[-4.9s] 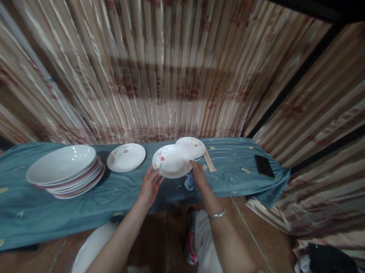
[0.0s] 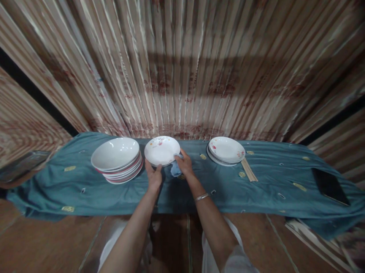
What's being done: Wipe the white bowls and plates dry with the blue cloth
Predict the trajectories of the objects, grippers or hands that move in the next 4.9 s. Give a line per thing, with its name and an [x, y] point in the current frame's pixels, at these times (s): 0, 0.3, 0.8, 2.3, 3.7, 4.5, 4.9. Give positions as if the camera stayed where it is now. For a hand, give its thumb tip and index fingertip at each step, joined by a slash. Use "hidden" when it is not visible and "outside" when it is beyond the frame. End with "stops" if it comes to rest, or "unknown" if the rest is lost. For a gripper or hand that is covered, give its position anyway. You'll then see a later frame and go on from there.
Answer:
white floral plate: [162, 151] [171, 153] [192, 164] [201, 180] [201, 178] stops
blue cloth: [176, 168] [184, 175] [208, 190] [206, 177] [203, 177] [195, 182] [185, 172]
left hand: [161, 163]/[147, 157] [171, 167]/[154, 159] [183, 174]/[172, 165] [188, 185]/[184, 173] [187, 184]/[183, 173] [188, 182]/[183, 173] [187, 178]/[183, 171]
right hand: [176, 156]/[176, 149] [187, 160]/[185, 154] [209, 173]/[205, 168] [212, 178]/[208, 182] [214, 167]/[209, 167] [199, 187]/[188, 184] [189, 184]/[181, 173]

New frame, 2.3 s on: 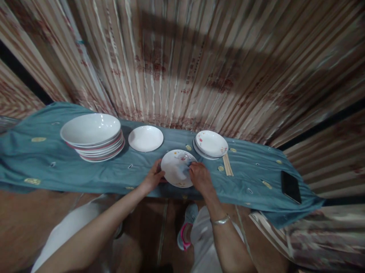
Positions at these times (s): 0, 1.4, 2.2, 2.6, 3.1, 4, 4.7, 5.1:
blue cloth: [185, 167] [182, 166] [174, 170] [166, 160] [167, 155] [187, 159] [183, 179] [170, 183]
left hand: [166, 172]/[165, 161] [165, 171]/[164, 161] [167, 170]/[164, 161] [166, 166]/[164, 159] [167, 169]/[164, 159] [167, 169]/[165, 157] [162, 161]/[166, 158] [161, 161]/[167, 159]
right hand: [190, 168]/[187, 172] [194, 158]/[190, 158] [177, 176]/[167, 171] [168, 172]/[162, 161] [171, 161]/[166, 151] [189, 166]/[188, 160] [187, 183]/[187, 186] [173, 186]/[173, 189]

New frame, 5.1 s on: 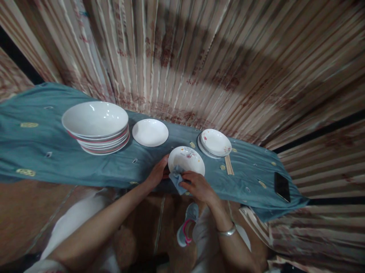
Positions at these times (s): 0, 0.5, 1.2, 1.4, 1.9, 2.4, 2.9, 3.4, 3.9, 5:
blue cloth: [177, 180] [168, 170] [170, 152] [176, 148] [186, 152] [195, 159] [186, 172] [174, 169] [171, 158] [191, 162]
left hand: [169, 158]/[173, 155] [166, 157]/[173, 158] [172, 165]/[171, 156] stops
right hand: [180, 183]/[179, 186] [171, 172]/[167, 160] [171, 151]/[169, 147] [177, 149]/[176, 145] [189, 154]/[191, 147] [194, 165]/[193, 162] [190, 174]/[189, 177] [178, 172]/[173, 170] [177, 160]/[173, 158] [196, 169]/[192, 168]

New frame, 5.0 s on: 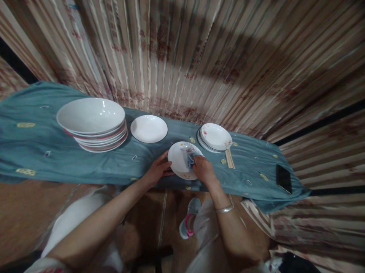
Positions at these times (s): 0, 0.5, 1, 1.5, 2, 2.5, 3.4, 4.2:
blue cloth: [190, 157] [180, 172] [172, 164] [174, 150] [188, 148] [193, 164] [171, 171] [176, 156]
left hand: [173, 162]/[171, 150] [173, 162]/[172, 150] [170, 155]/[171, 151] [170, 157]/[170, 150] stops
right hand: [196, 164]/[192, 163] [187, 174]/[185, 177] [176, 168]/[168, 165] [177, 156]/[172, 149] [189, 156]/[187, 151] [197, 166]/[195, 169] [175, 173]/[173, 174] [181, 159]/[178, 155]

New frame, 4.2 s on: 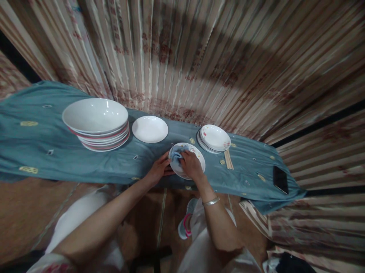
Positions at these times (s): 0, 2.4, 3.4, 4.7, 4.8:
white floral plate: [187, 161] [186, 154] [185, 155] [181, 155] [181, 156]
blue cloth: [177, 156] [213, 145] [193, 138] [192, 153] [192, 155]
left hand: [173, 159]/[172, 151] [182, 159]/[184, 158] [181, 158]/[183, 156] [171, 150]/[176, 147] [171, 150]/[175, 147]
right hand: [181, 159]/[179, 155] [212, 146]/[209, 145] [196, 144]/[195, 133] [192, 157]/[195, 151] [192, 160]/[195, 153]

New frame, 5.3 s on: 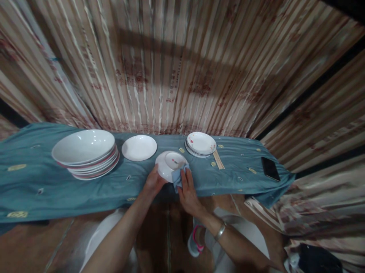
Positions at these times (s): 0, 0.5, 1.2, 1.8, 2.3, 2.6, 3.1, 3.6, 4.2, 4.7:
blue cloth: [179, 177] [170, 178] [156, 167] [158, 161] [166, 157] [177, 157] [181, 161] [173, 169] [164, 167] [167, 161]
right hand: [180, 187]/[182, 171] [176, 190]/[165, 178] [161, 178]/[154, 173] [159, 162]/[156, 159] [167, 154]/[166, 152] [178, 155]/[177, 152] [184, 163]/[185, 157] [174, 173]/[176, 165] [166, 169]/[167, 160] [166, 164]/[169, 155]

